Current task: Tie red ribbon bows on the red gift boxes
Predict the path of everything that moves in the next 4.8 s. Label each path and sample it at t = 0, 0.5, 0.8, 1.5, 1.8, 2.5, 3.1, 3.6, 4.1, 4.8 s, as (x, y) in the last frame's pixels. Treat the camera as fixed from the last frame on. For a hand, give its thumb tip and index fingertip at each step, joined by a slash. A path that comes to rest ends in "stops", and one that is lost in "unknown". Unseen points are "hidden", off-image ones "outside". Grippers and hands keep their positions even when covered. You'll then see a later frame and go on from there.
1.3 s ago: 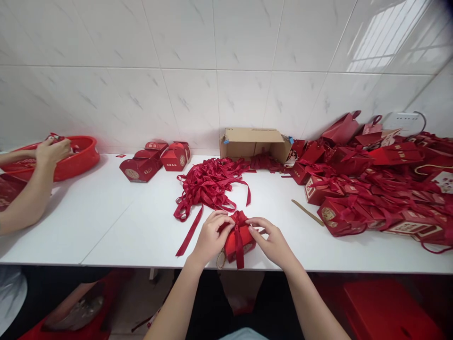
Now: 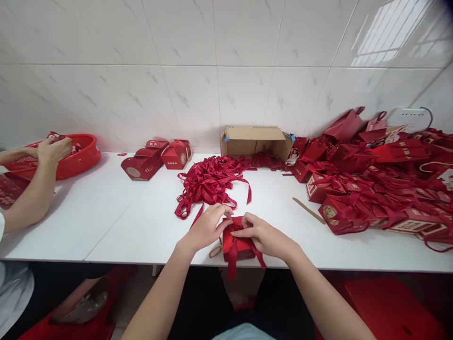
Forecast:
left hand: (229, 219)/(233, 218) (229, 229)/(234, 229) (234, 227)/(233, 230) (238, 223)/(231, 229) (239, 226)/(227, 230) (240, 223)/(230, 229) (241, 231)/(232, 232) (236, 227)/(227, 230) (232, 226)/(227, 232) (239, 225)/(227, 234)
right hand: (246, 234)/(229, 236) (245, 234)/(230, 237) (246, 233)/(230, 238) (247, 233)/(230, 237) (249, 227)/(237, 230) (247, 222)/(252, 220) (253, 221)/(263, 220) (254, 218)/(253, 222) stops

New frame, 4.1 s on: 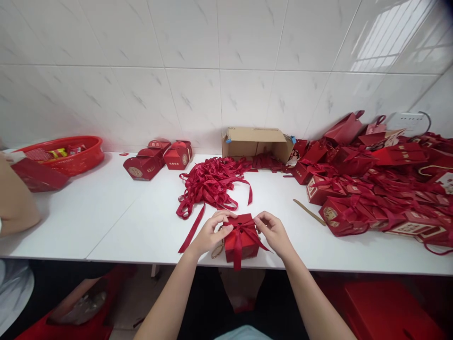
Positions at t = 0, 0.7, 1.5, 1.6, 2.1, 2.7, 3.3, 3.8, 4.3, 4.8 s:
red gift box with gold cord handle: (241, 240) (240, 240) (241, 241) (240, 240) (245, 238) (309, 176) (309, 165) (315, 159) stops
red ribbon bow: (240, 228) (242, 228) (244, 230) (244, 230) (245, 231) (313, 170) (314, 154) (319, 151) stops
long red ribbon: (195, 228) (195, 228) (195, 228) (195, 228) (195, 228) (195, 228) (200, 215) (223, 225) (254, 237) (249, 231)
left hand: (233, 226)/(229, 231) (241, 225)/(229, 233) (243, 230)/(238, 235) (243, 230)/(238, 234) (224, 211)/(233, 212) (214, 229)/(212, 220) (214, 230)/(213, 221) (230, 241)/(231, 230) (235, 253)/(232, 243) (200, 246)/(194, 238)
right hand: (254, 218)/(257, 226) (253, 218)/(256, 226) (258, 218)/(260, 227) (258, 219)/(259, 227) (273, 249)/(264, 213) (304, 189)/(324, 170) (307, 163)/(330, 153) (247, 230)/(242, 246) (268, 221)/(262, 224) (303, 215)/(299, 215)

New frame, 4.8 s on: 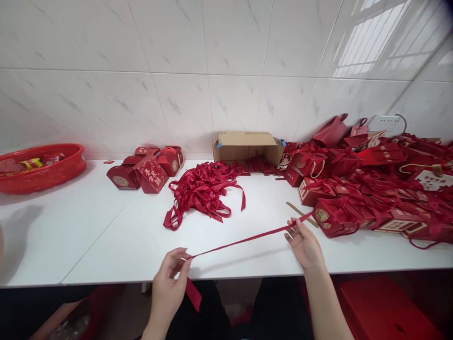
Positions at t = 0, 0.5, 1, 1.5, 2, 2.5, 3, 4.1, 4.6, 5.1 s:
long red ribbon: (242, 241) (204, 250) (205, 228) (198, 226) stops
gold handle strap: (301, 213) (301, 213) (298, 215) (273, 217) (231, 267) (231, 270) (230, 296) (220, 279) (235, 235) (236, 234)
left hand: (191, 259)/(185, 252) (179, 252)/(175, 249) (210, 240)/(205, 227) (221, 254)/(220, 240) (239, 267)/(238, 269) (240, 274)/(238, 274) (230, 272)/(236, 264) (225, 271)/(229, 270) (153, 165)/(127, 164) unknown
right hand: (296, 220)/(293, 219) (294, 219)/(294, 214) (303, 226)/(304, 219) (284, 231)/(280, 231) (250, 262)/(242, 264) (249, 266)/(241, 267) (241, 285)/(240, 288) (230, 272)/(230, 271) (255, 247)/(253, 248) (254, 246)/(252, 247)

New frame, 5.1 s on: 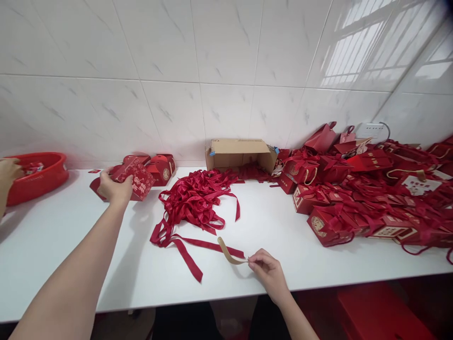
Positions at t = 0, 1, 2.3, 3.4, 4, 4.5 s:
gold handle strap: (229, 256) (227, 286) (219, 279) (217, 295) stops
red floral patterned gift box: (154, 201) (236, 286) (237, 297) (240, 305) (238, 307) (237, 311)
right hand: (250, 263)/(248, 263) (241, 271)/(235, 272) (244, 278)/(251, 269) (244, 282)/(251, 272) (241, 281)/(248, 271) (241, 283)/(247, 273)

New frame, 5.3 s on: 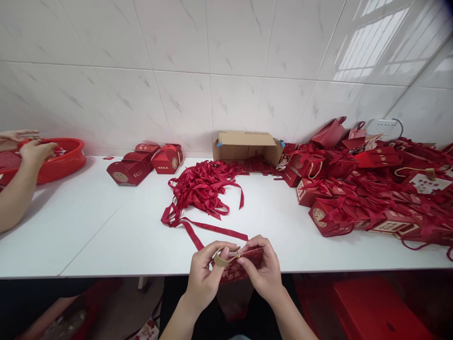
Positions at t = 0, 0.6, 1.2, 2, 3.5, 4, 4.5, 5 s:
long red ribbon: (196, 223) (196, 223) (196, 223) (196, 223) (196, 223) (199, 223) (200, 224) (238, 248)
red floral patterned gift box: (239, 263) (238, 268) (238, 270) (238, 270) (323, 134) (319, 139) stops
left hand: (229, 252)/(237, 250) (230, 262)/(239, 258) (234, 263)/(240, 260) (236, 260)/(239, 258) (211, 252)/(208, 239) (212, 244)/(212, 243) (230, 254)/(229, 254) (215, 249)/(202, 265)
right hand: (242, 258)/(247, 248) (241, 259)/(243, 248) (242, 262)/(242, 261) (242, 259)/(239, 258) (320, 170)/(324, 158) (241, 246)/(236, 242) (228, 268)/(230, 272) (292, 231)/(290, 250)

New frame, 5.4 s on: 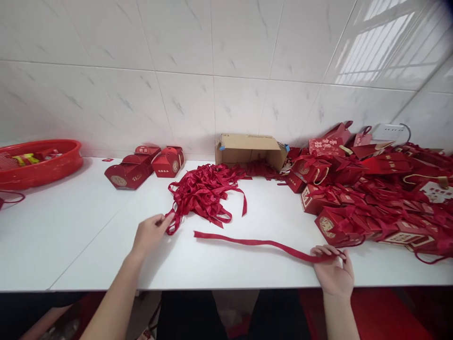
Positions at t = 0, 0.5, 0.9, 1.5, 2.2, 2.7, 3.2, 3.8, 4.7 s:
long red ribbon: (262, 243) (264, 230) (263, 231) (266, 232) (250, 249) (244, 249) (240, 248) stops
red gift box with rounded flaps: (166, 163) (166, 159) (162, 162) (155, 177) (226, 256) (224, 256) stops
left hand: (175, 216)/(164, 230) (177, 166)/(174, 164) (171, 172)/(167, 169) (159, 187)/(160, 181) (230, 261)/(226, 242) (229, 262)/(227, 242) (230, 263)/(228, 244) (232, 267)/(231, 244) (232, 263)/(233, 244)
right hand: (343, 249)/(341, 258) (335, 243)/(332, 253) (333, 242)/(331, 251) (338, 244)/(328, 245) (250, 252)/(254, 251) (242, 249)/(247, 250) (237, 249)/(240, 246) (235, 246)/(239, 243) (234, 248)/(239, 239)

